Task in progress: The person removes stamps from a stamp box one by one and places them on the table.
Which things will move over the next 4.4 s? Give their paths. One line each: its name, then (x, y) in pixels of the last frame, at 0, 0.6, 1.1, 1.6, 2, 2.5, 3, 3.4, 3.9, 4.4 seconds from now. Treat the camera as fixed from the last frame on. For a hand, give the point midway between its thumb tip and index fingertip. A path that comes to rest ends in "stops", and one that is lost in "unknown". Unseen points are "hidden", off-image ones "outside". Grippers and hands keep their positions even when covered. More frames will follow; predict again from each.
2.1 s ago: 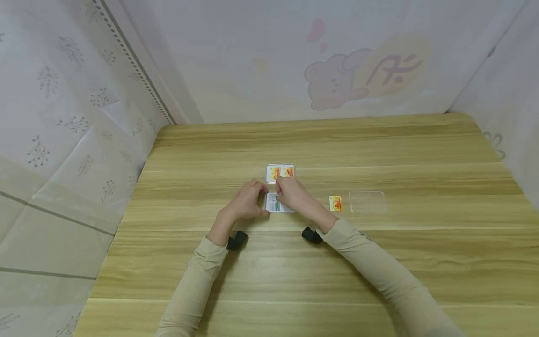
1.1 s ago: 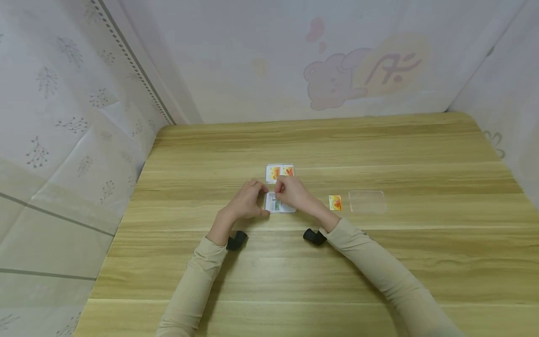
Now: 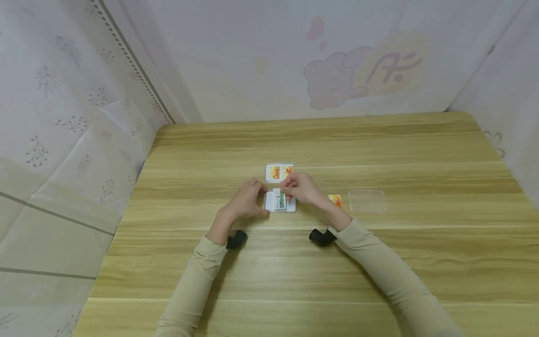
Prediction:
green and white stamp: (280, 199) (282, 198) (287, 196) (290, 195) (293, 196) (300, 196) (308, 197) (313, 199) stops
right hand: (275, 191) (278, 191) (283, 189) (288, 188) (290, 188) (297, 188) (305, 189) (311, 192) stops

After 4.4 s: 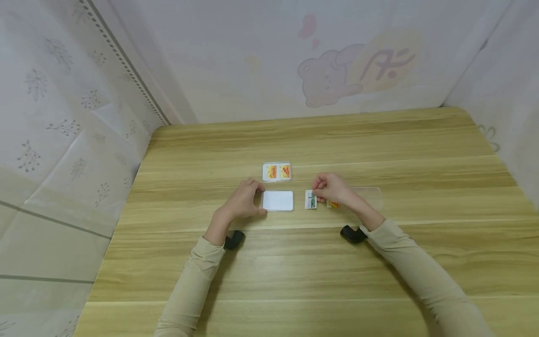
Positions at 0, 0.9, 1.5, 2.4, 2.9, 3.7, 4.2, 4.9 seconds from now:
left hand: (258, 203) (258, 203) (261, 197) (291, 187) (309, 187) (336, 194) (343, 196) (345, 199)
right hand: (308, 193) (306, 194) (310, 188) (332, 188) (346, 187) (367, 194) (370, 197) (370, 199)

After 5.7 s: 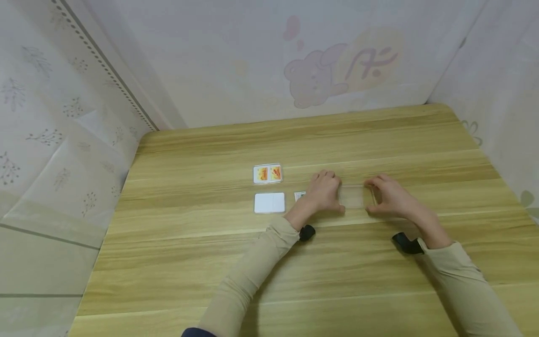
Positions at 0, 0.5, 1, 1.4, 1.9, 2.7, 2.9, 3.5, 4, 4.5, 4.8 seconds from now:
clear plastic box lid: (355, 198) (356, 195) (355, 190) (349, 187) (343, 187) (330, 187) (325, 187) (312, 187) (305, 188) (296, 188) (290, 189)
left hand: (337, 198) (337, 194) (335, 191) (329, 188) (323, 188) (310, 188) (307, 189) (293, 190) (284, 191) (276, 191) (271, 192)
right hand: (361, 197) (363, 195) (362, 192) (357, 189) (350, 188) (337, 188) (333, 188) (320, 188) (311, 188) (303, 189) (296, 189)

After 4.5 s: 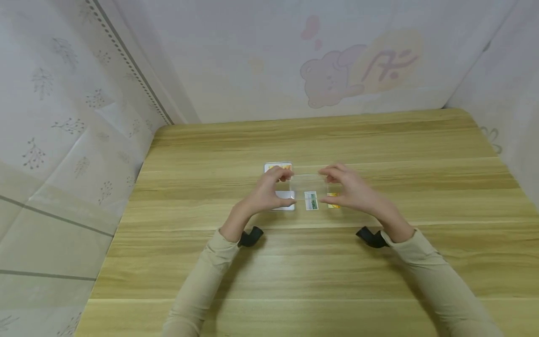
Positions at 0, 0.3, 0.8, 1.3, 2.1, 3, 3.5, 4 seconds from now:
clear plastic box lid: (308, 187) (302, 187) (292, 188) (283, 188) (279, 191) (279, 196) stops
left hand: (288, 190) (282, 190) (271, 191) (262, 191) (258, 193) (258, 200) stops
right hand: (314, 188) (308, 188) (297, 190) (288, 189) (283, 193) (282, 198) stops

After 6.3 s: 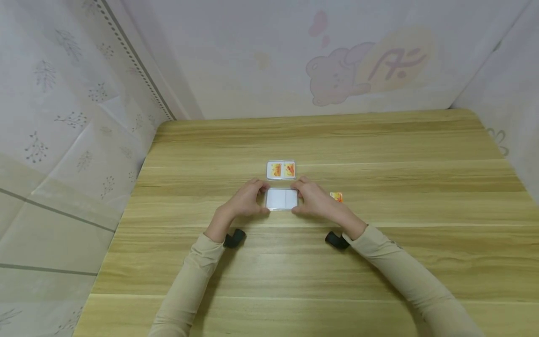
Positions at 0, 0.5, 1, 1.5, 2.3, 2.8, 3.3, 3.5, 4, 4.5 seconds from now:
left hand: (262, 201) (262, 201) (262, 200) (262, 201) (262, 201) (263, 202) (257, 188) (255, 180) (259, 171) (264, 168)
right hand: (285, 201) (286, 200) (286, 201) (286, 202) (286, 202) (285, 202) (287, 194) (288, 188) (289, 175) (285, 169)

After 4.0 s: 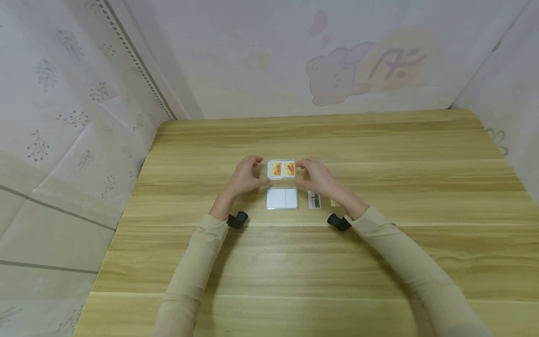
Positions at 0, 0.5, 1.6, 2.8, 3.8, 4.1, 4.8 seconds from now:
clear plastic box lid: (282, 169) (282, 169) (282, 169) (281, 168) (287, 166) (292, 166) (308, 165)
right hand: (289, 175) (285, 169) (282, 169) (280, 170) (289, 166) (294, 166) (309, 165)

